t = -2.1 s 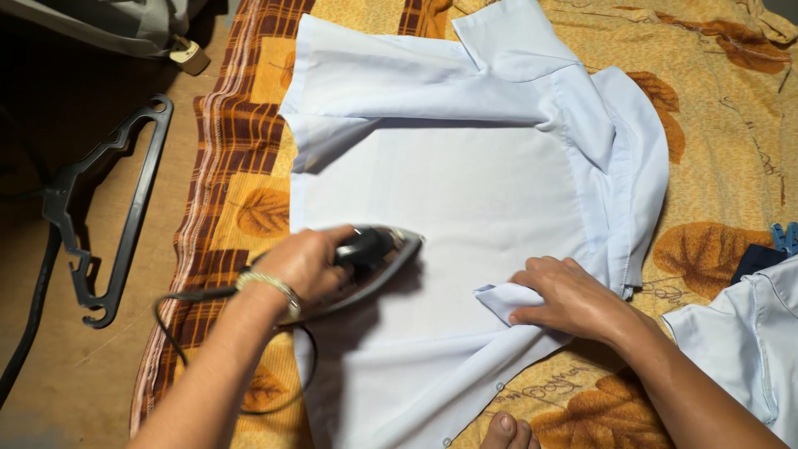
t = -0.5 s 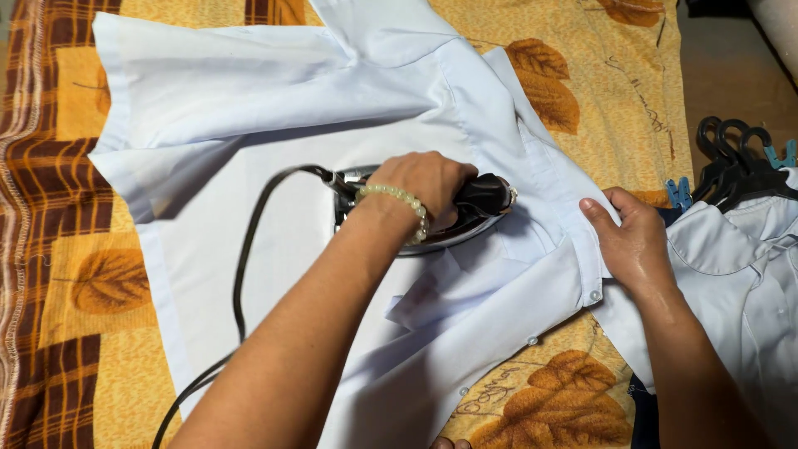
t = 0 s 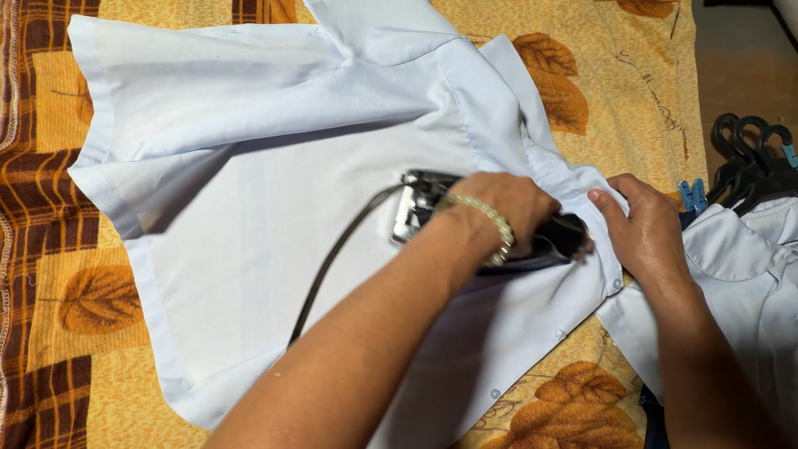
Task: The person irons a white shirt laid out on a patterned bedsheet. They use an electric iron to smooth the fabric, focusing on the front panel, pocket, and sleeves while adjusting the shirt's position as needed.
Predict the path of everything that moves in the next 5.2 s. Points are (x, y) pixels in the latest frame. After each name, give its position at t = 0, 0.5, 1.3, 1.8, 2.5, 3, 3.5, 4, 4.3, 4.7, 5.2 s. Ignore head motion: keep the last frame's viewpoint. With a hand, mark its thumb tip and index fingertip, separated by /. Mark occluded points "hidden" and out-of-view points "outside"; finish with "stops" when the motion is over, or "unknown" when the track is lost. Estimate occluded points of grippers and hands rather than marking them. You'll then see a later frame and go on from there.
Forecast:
black and silver electric iron: (493, 228) (494, 211) (444, 159) (504, 215) (386, 206) (435, 127) (412, 167) (442, 92) (436, 129) (440, 148) (398, 149)
white short-sleeved button shirt: (343, 218) (339, 211) (364, 215) (359, 211) (376, 190) (378, 185) (372, 177) (367, 176) (373, 182) (360, 189) (375, 206)
left hand: (517, 231)/(532, 217) (519, 227)/(535, 205) (451, 148)/(478, 120) (529, 212)/(544, 198) (393, 199)/(401, 168) (448, 112)/(451, 90) (426, 152)/(426, 134) (453, 60)/(457, 52) (452, 115)/(459, 90) (460, 139)/(465, 117) (408, 122)/(412, 97)
right hand: (590, 193)/(606, 186) (588, 190)/(596, 191) (582, 171)/(589, 177) (582, 166)/(591, 162) (506, 74)/(482, 92) (582, 13)/(554, 19) (522, 21)/(519, 25) (533, 47)/(545, 60) (538, 112)/(545, 116) (548, 113)/(561, 130) (545, 141)/(572, 137)

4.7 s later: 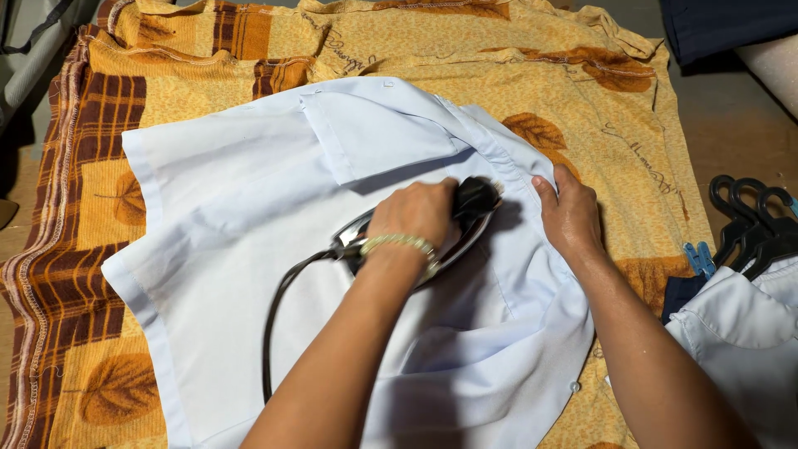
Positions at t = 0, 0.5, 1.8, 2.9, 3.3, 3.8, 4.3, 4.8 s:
black and silver electric iron: (428, 228) (386, 233) (278, 299) outside outside outside stops
white short-sleeved button shirt: (355, 262) (371, 277) (390, 308) (362, 322) (357, 367) (360, 355) (367, 341) (415, 357)
left hand: (447, 219)/(451, 196) (393, 208)/(397, 182) (260, 277)/(261, 250) outside outside outside outside/(229, 446) outside
right hand: (535, 180)/(550, 195) (535, 207)/(562, 200) outside/(367, 391) outside outside outside/(377, 406) (456, 362)/(445, 316) (580, 402)/(554, 376)

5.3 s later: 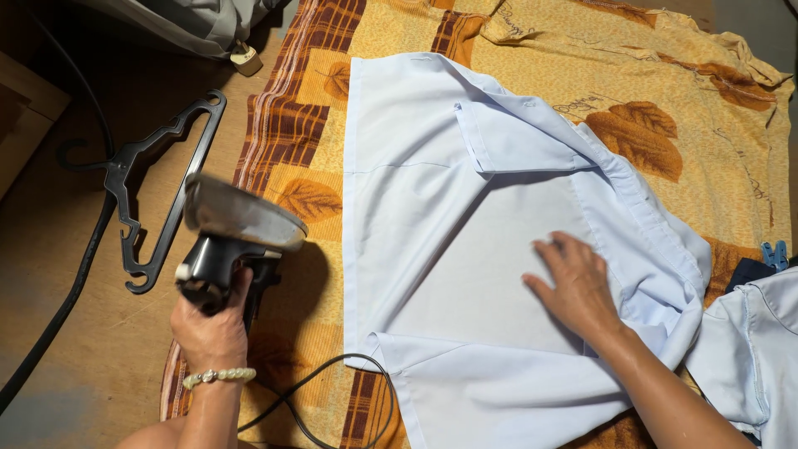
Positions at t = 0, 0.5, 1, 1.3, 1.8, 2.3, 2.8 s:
black and silver electric iron: (237, 237) (328, 246) (321, 258) (379, 249) (461, 232) (338, 239) (525, 214)
white short-sleeved button shirt: (511, 262) (509, 258) (510, 263) (506, 266) (508, 264) (493, 262) (502, 245)
left hand: (249, 270)/(227, 267) (329, 247)/(329, 225) (319, 250)/(317, 249) (394, 248)/(388, 237) (497, 225)/(491, 214) (337, 226)/(334, 223) (569, 196)/(569, 187)
right hand: (529, 280)/(542, 245) (600, 237)/(611, 239) (643, 250)/(655, 256) (609, 258)/(625, 241) (547, 211)/(560, 173) (544, 139)/(551, 129) (637, 96)/(638, 79)

